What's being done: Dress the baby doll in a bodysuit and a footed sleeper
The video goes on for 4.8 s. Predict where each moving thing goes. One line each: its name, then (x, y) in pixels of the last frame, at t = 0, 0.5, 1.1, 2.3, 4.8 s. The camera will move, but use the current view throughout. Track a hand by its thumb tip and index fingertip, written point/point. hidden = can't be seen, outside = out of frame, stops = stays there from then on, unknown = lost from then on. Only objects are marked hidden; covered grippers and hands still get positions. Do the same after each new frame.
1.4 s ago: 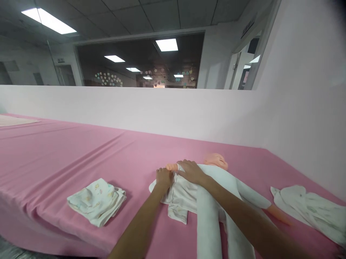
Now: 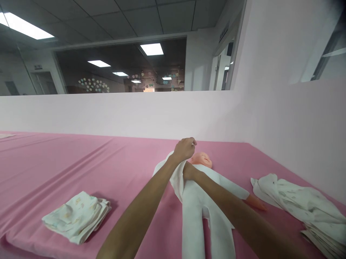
baby doll with white cloth body: hidden hidden (202, 189) (200, 183) (194, 182)
white printed long-sleeved baby top: (175, 176) (176, 179) (178, 189) hidden (221, 193)
left hand: (191, 146)/(197, 147) (182, 176)/(187, 172) (185, 173)/(186, 171) (225, 172)/(220, 166) (241, 174)/(231, 174)

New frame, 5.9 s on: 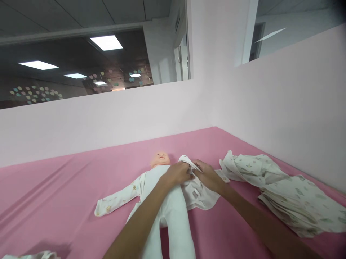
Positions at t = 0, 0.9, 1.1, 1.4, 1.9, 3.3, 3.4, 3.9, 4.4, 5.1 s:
baby doll with white cloth body: (163, 193) (160, 199) stops
white printed long-sleeved baby top: (189, 183) (161, 187) (160, 189) (161, 189) (160, 188) (163, 190) stops
left hand: (192, 178)/(189, 176) (136, 211)/(142, 205) (133, 230)/(141, 214) (141, 233)/(149, 224) unknown
right hand: (195, 169)/(189, 168) (171, 204)/(185, 207) (175, 211)/(188, 216) (176, 209)/(179, 208) (180, 208)/(172, 195) (167, 163)/(170, 167) (168, 163)/(170, 166) (161, 165)/(161, 167) (160, 169)/(156, 170) (161, 174)/(155, 174)

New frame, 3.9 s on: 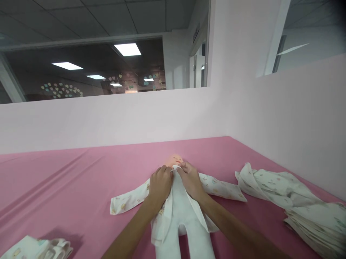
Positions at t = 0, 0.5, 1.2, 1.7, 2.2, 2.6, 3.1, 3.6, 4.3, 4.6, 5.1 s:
left hand: (168, 173)/(170, 176) (169, 176)/(172, 177) (172, 176)/(176, 181) (170, 174)/(175, 175) (170, 174)/(176, 175) (171, 174)/(176, 176) (170, 177)/(174, 176) (171, 178)/(174, 177) (172, 176)/(175, 178) (171, 178)/(176, 176) (173, 171)/(170, 164)
right hand: (178, 168)/(177, 170) (177, 172)/(173, 172) (178, 176)/(171, 176) (184, 172)/(179, 170) (183, 172)/(179, 170) (183, 171)/(179, 170) (179, 175)/(174, 174) (178, 176)/(172, 174) (178, 181)/(170, 179) (179, 183)/(171, 181) (176, 184)/(171, 188)

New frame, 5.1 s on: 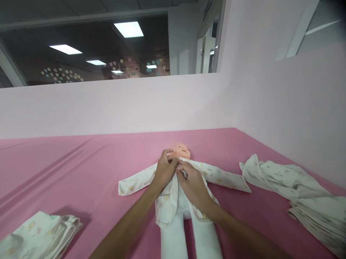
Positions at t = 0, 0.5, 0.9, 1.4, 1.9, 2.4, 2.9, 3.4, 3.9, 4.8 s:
left hand: (178, 158)/(175, 152) (176, 160)/(171, 151) (175, 160)/(172, 152) (176, 175)/(173, 178) (176, 174)/(178, 176) (177, 175)/(179, 179) (173, 180)/(180, 182) (178, 172)/(179, 181) (179, 169)/(176, 180) (177, 199)/(180, 204)
right hand: (180, 171)/(175, 174) (182, 171)/(177, 163) (181, 172)/(177, 163) (189, 175)/(188, 179) (189, 173)/(185, 175) (185, 172)/(180, 169) (182, 178)/(177, 177) (182, 180)/(176, 186) (184, 183)/(179, 170) (201, 199)/(201, 205)

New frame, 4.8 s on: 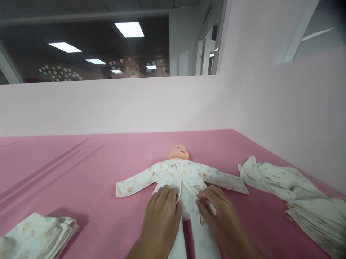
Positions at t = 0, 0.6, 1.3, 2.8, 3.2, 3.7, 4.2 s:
left hand: (176, 201)/(179, 206) (176, 194)/(181, 194) (180, 202)/(187, 200) (182, 202)/(185, 210) (181, 193)/(182, 208) (182, 193)/(180, 208) (182, 195)/(179, 209)
right hand: (199, 201)/(199, 207) (196, 196)/(194, 199) (191, 206)/(183, 200) (189, 199)/(189, 203) (191, 201)/(187, 200) (191, 200)/(187, 202) (190, 202)/(187, 204)

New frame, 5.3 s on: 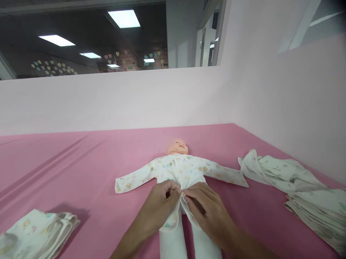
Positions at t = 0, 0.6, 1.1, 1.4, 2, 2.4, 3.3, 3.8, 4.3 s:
white printed long-sleeved baby top: (181, 178) (182, 181) (183, 180) (181, 167) (180, 164) (179, 164) (177, 165) (181, 163) (181, 163)
folded white printed baby garment: (38, 235) (38, 235) (38, 235) (38, 235) (38, 235) (38, 235) (38, 235) outside hidden
left hand: (180, 189)/(178, 200) (160, 237)/(160, 205) (157, 218)/(159, 212) (152, 183)/(148, 190) (154, 187)/(153, 189) (150, 195)/(154, 192) (127, 190)/(128, 193) (59, 241)/(61, 233) (67, 213)/(72, 207)
right hand: (189, 199)/(182, 200) (214, 222)/(207, 206) (214, 195)/(214, 202) (201, 162)/(201, 166) (205, 181)/(205, 182) (206, 190)/(202, 185) (209, 189)/(206, 184) (212, 182)/(213, 188) (190, 211)/(184, 203)

